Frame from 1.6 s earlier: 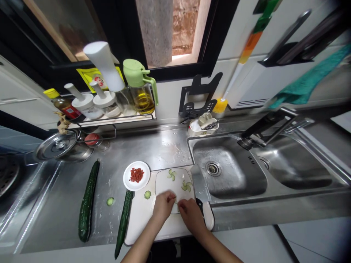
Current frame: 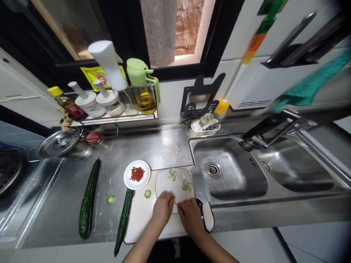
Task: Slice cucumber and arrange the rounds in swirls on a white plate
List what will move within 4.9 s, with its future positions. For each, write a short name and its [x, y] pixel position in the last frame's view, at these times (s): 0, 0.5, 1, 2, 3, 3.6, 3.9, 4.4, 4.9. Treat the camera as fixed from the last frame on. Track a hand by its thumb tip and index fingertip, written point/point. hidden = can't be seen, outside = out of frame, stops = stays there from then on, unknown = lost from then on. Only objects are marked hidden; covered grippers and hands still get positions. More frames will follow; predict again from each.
thin cucumber slice: hidden [147, 193] [148, 193] [173, 200] [177, 207] stops
left hand: [170, 198]/[174, 199] [147, 193]/[145, 190] [147, 193]/[147, 193] [172, 198]/[173, 195] [172, 205]/[174, 207] [173, 205]/[175, 207] [172, 206]/[174, 205] [162, 200]/[164, 200] [145, 195]/[145, 191]
right hand: [181, 206]/[178, 208] [183, 205]/[180, 207] [182, 204]/[178, 205] [176, 200]/[175, 203] [180, 198]/[179, 202] [179, 197]/[179, 201] [179, 198]/[179, 201] [184, 200]/[182, 203] [184, 204]/[183, 208]

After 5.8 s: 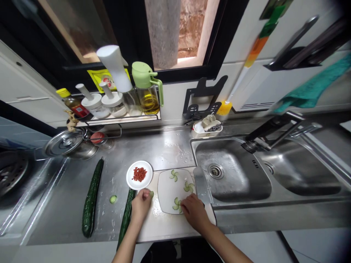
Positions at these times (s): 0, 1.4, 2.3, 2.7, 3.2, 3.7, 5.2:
thin cucumber slice: [151, 194] [165, 193] [162, 191] stops
thin cucumber slice: hidden hidden hidden hidden hidden [150, 193] [161, 199]
left hand: [150, 193]/[150, 194] [164, 193]/[163, 193] [158, 192]/[159, 187] [158, 192]/[159, 189] [154, 193]/[154, 188] [148, 196]/[148, 193] [159, 194]/[162, 200]
right hand: [183, 205]/[182, 208] [172, 191]/[171, 195] [168, 187]/[167, 189] [168, 188]/[167, 190] [170, 187]/[169, 190] [172, 199]/[171, 201] [165, 201]/[162, 205]

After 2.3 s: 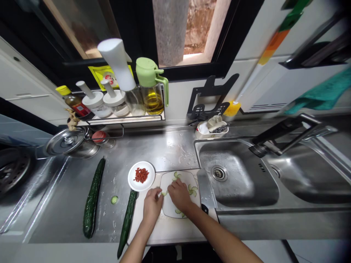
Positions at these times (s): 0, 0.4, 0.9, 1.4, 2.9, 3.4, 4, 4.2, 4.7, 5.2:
thin cucumber slice: hidden hidden hidden [152, 195] [163, 203] [167, 198] [166, 192] stops
left hand: [160, 195]/[162, 190] [160, 195]/[162, 192] [156, 195]/[156, 190] [150, 198]/[150, 195] [162, 198]/[164, 203] [164, 197]/[164, 193] [163, 189]/[166, 190] [163, 188]/[166, 190] [162, 188]/[165, 190] [163, 187]/[166, 187]
right hand: [171, 190]/[170, 192] [170, 191]/[169, 192] [172, 190]/[172, 193] [175, 203]/[173, 205] [167, 206]/[165, 210] [174, 202]/[169, 199] [172, 196]/[168, 198] stops

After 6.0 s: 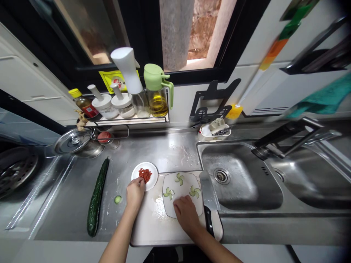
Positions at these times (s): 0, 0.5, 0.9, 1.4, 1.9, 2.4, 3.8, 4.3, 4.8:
left hand: [142, 181]/[143, 179] [150, 186]/[151, 187] [167, 194]/[169, 199] [167, 193]/[170, 197] [167, 194]/[170, 194] [166, 195]/[170, 194] [139, 184]/[140, 184] [169, 182]/[172, 182] [178, 179]/[180, 181]
right hand: [177, 204]/[174, 207] [178, 202]/[176, 205] [177, 198]/[174, 200] [175, 197]/[170, 194] [175, 197]/[169, 194] [175, 197]/[169, 193] [178, 197]/[173, 197] [185, 191]/[181, 189] [185, 186]/[182, 181]

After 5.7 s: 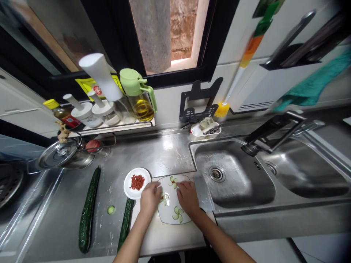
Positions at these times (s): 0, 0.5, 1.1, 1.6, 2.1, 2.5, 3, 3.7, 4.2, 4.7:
left hand: [158, 187]/[159, 184] [138, 187]/[138, 188] [148, 193]/[149, 195] [185, 198]/[186, 200] [188, 197]/[189, 199] [187, 198]/[189, 198] [176, 197]/[178, 199] [138, 187]/[138, 184] [139, 186]/[139, 184] [136, 188]/[138, 187]
right hand: [179, 189]/[175, 184] [177, 196]/[173, 192] [187, 201]/[182, 198] [198, 203]/[192, 199] [196, 201]/[191, 197] [195, 201]/[190, 196] [196, 201]/[190, 196] [184, 204]/[179, 202] stops

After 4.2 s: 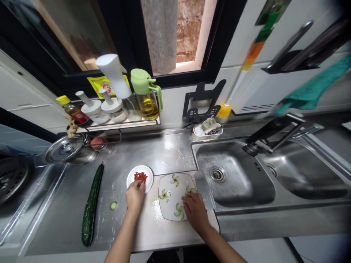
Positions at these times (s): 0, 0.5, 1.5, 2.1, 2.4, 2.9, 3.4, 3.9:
left hand: [142, 182]/[142, 181] [139, 185]/[140, 184] [177, 212]/[180, 215] [177, 210]/[180, 213] [178, 211]/[180, 213] [163, 209]/[163, 207] [166, 206]/[163, 202] [164, 207]/[161, 200]
right hand: [187, 201]/[182, 200] [187, 201]/[182, 200] [188, 216]/[181, 211] [186, 215]/[180, 209] [186, 214]/[180, 210] [197, 208]/[193, 201] [197, 203]/[195, 193] [196, 200]/[194, 193]

